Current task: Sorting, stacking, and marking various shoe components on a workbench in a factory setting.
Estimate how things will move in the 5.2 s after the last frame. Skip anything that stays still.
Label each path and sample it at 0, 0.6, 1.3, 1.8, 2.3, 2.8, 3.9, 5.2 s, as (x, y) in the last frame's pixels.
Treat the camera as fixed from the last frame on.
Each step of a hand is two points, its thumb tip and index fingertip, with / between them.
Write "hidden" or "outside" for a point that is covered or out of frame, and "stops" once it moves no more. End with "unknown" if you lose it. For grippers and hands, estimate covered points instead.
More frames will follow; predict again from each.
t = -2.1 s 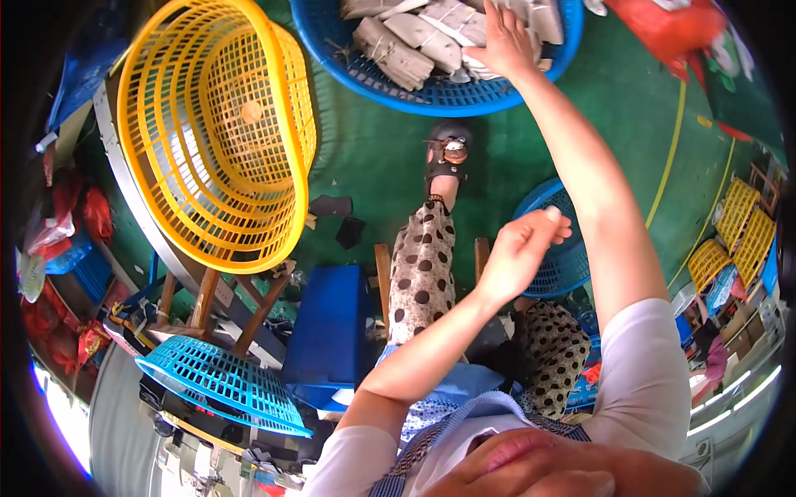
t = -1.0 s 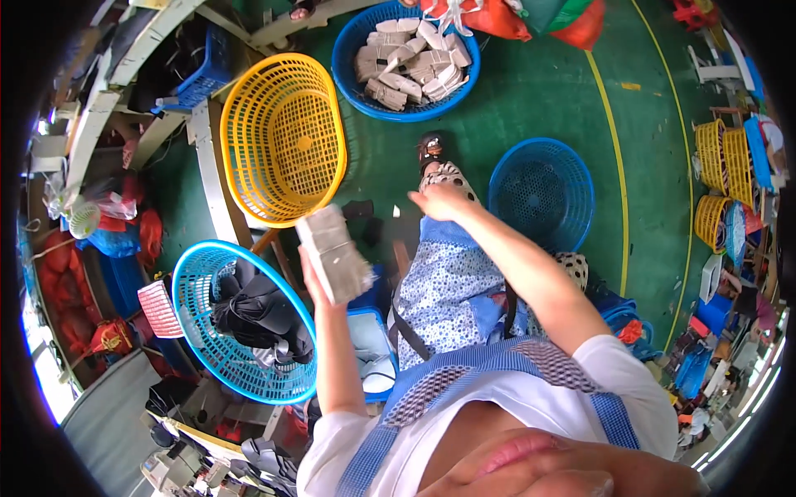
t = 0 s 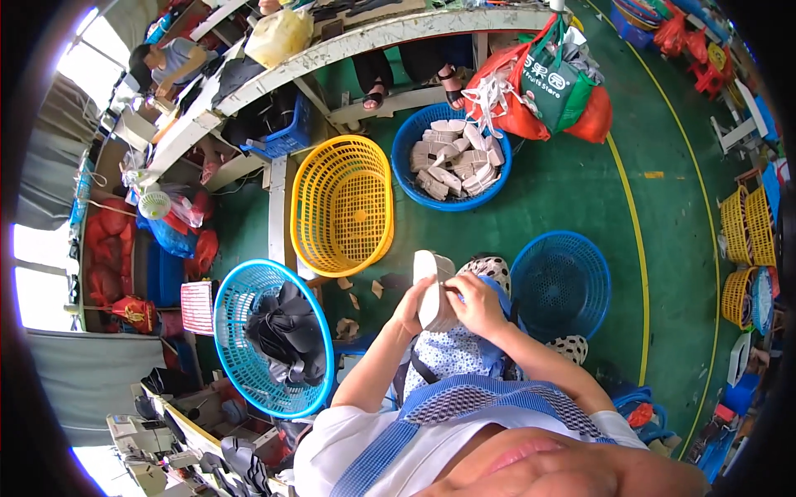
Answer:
bundle of beige shoe stiffeners: (434, 290) (556, 263) (611, 370) (591, 423) (578, 424) (533, 452) outside outside
left hand: (430, 275)/(448, 280) (574, 257)/(576, 275) (632, 346)/(629, 354) (633, 395)/(620, 420) (616, 409)/(593, 431) (562, 452)/(548, 443) outside outside
right hand: (453, 293)/(452, 285) (575, 284)/(576, 289) (569, 388)/(565, 399) (579, 447)/(573, 439) (571, 451)/(570, 443) (513, 473)/(530, 479) outside outside

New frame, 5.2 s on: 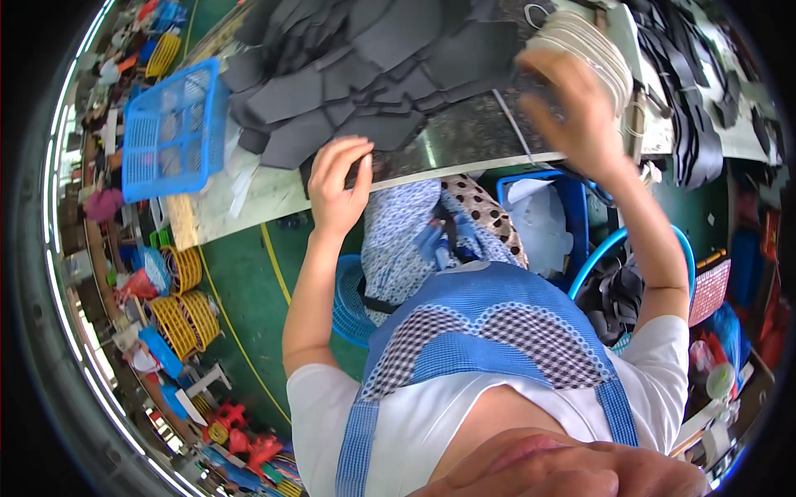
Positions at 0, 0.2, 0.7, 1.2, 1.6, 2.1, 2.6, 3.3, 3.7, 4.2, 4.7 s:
thin metal rod: (512, 124) (525, 85) outside outside outside outside hidden hidden hidden hidden hidden
pile of dark grey shoe uppers: (354, 62) (338, 59) (333, 38) (337, 25) (364, 38) stops
dark grey shoe upper: hidden hidden hidden hidden (376, 76) (401, 139) (398, 141) (387, 128) stops
left hand: (374, 157)/(373, 144) (385, 127)/(372, 84) (390, 69)/(365, 36) (390, 89)/(372, 69) (366, 104)/(364, 79) (401, 167)/(402, 152) (407, 173)/(411, 160) (406, 179)/(415, 158) (497, 134)/(511, 120) (537, 51)/(542, 41) (544, 204)/(560, 194)
right hand: (530, 104)/(529, 65) (489, 127)/(482, 102) (553, 109)/(554, 93) outside outside outside outside (574, 94)/(588, 68) (571, 98)/(589, 70) (570, 104)/(586, 80) (577, 101)/(590, 80)

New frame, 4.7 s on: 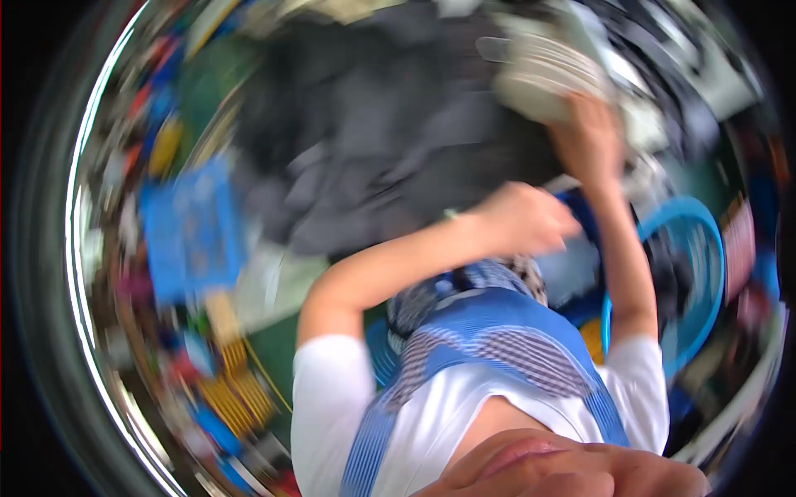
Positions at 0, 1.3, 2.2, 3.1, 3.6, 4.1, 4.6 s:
bundle of beige shoe stiffeners: (551, 77) (567, 99) stops
pale adhesive stiffener piece: hidden hidden (596, 94) (406, 268) (439, 297) (416, 311) (404, 216)
left hand: (558, 239)/(571, 225) (466, 159)/(461, 151) (451, 236)/(444, 208) (405, 250)/(413, 247) (438, 272)/(433, 243) (406, 318)/(383, 317) (380, 230)/(367, 231)
right hand: (566, 124)/(572, 100) (486, 191)/(504, 184) (606, 102)/(603, 101) (418, 242)/(419, 244) (449, 265)/(452, 280) (595, 264)/(605, 272) (433, 204)/(458, 189)

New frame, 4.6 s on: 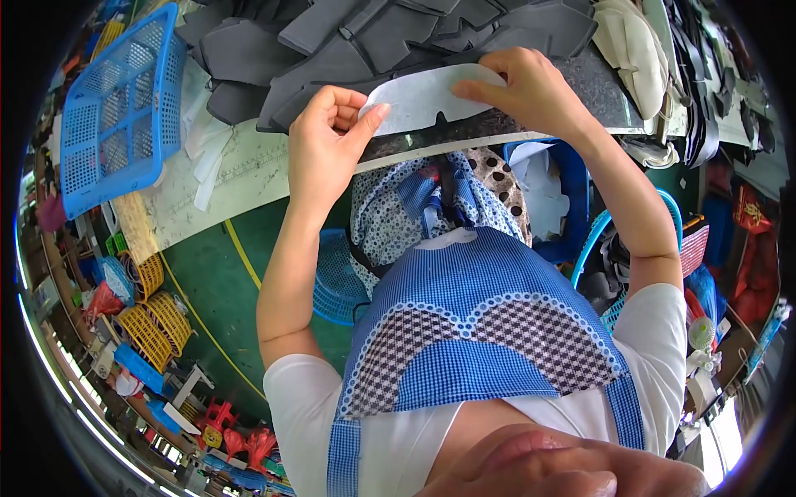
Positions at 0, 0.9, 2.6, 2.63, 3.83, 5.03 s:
pale adhesive stiffener piece: (432, 97) (442, 129) hidden hidden hidden hidden
pale adhesive stiffener piece: hidden hidden (530, 210) (535, 209) (446, 126) hidden
dark grey shoe upper: (395, 11) (415, 19) (449, 109) (449, 109) (449, 109) hidden
dark grey shoe upper: hidden hidden (446, 24) (446, 24) (446, 24) (449, 111)
left hand: (388, 109)/(364, 109) (417, 71)/(419, 21) (537, 186)/(545, 158) (536, 181)/(550, 152) (420, 159)/(410, 131) (445, 177)/(453, 135)
right hand: (465, 95)/(495, 88) (521, 101)/(542, 107) (547, 180)/(540, 204) (546, 179)/(538, 202) (474, 122)/(512, 115) (661, 60)/(663, 58)

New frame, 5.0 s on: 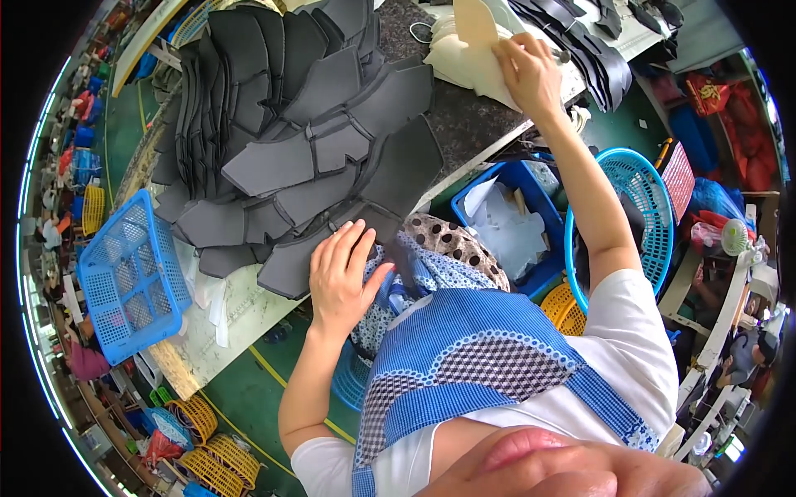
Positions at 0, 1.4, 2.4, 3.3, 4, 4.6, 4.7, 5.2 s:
pale adhesive stiffener piece: (476, 27) (433, 291) (400, 289) (374, 218) (370, 209) (372, 206) (370, 206) (371, 196)
dark grey shoe upper: (361, 214) (338, 228) stops
left hand: (385, 264)/(371, 231) (405, 274)/(416, 262) (349, 302)/(339, 303) (403, 273)/(379, 229) (375, 223)/(371, 220) (374, 229)/(370, 223) (373, 226)/(368, 222) (349, 230)/(349, 204)
right hand: (502, 48)/(505, 44) (424, 254)/(429, 264) (461, 252)/(456, 238) (412, 191)/(423, 175) (401, 228)/(388, 221) (394, 220)/(391, 214) (393, 224)/(387, 217) (356, 255)/(359, 244)

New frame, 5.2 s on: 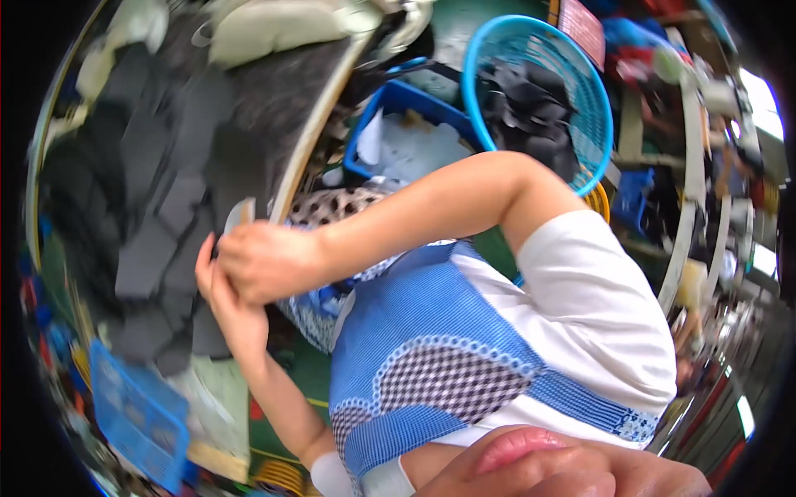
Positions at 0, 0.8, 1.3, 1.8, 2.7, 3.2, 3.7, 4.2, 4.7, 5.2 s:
pale adhesive stiffener piece: (239, 221) (249, 259) hidden hidden hidden hidden hidden hidden hidden hidden
pale adhesive stiffener piece: hidden hidden (269, 2) (228, 307) (301, 284) (279, 304) (248, 253) (252, 228) (239, 258) (239, 258)
dark grey shoe upper: (168, 211) (172, 199) (232, 283) (222, 252) stops
bundle of black fabric pieces: (529, 112) (529, 112) (529, 112) (529, 112) (529, 112) (533, 110) (537, 109) (542, 107) (538, 118) (511, 117)
left hand: (241, 266)/(226, 241) (189, 238)/(172, 207) (263, 296)/(258, 269) (228, 297)/(211, 268) (320, 341)/(321, 346) (269, 321)/(261, 332) (255, 276)/(229, 284) (295, 280)/(237, 251) (208, 322)/(161, 315) (329, 267)/(329, 247)
right hand: (260, 286)/(255, 274) (392, 69)/(413, 78) (290, 11)/outside (272, 272)/(269, 251) (328, 142)/(315, 158) (323, 257)/(315, 229) (271, 220)/(276, 189) (513, 95)/(532, 83) (563, 110)/(563, 115) (520, 122)/(535, 122)

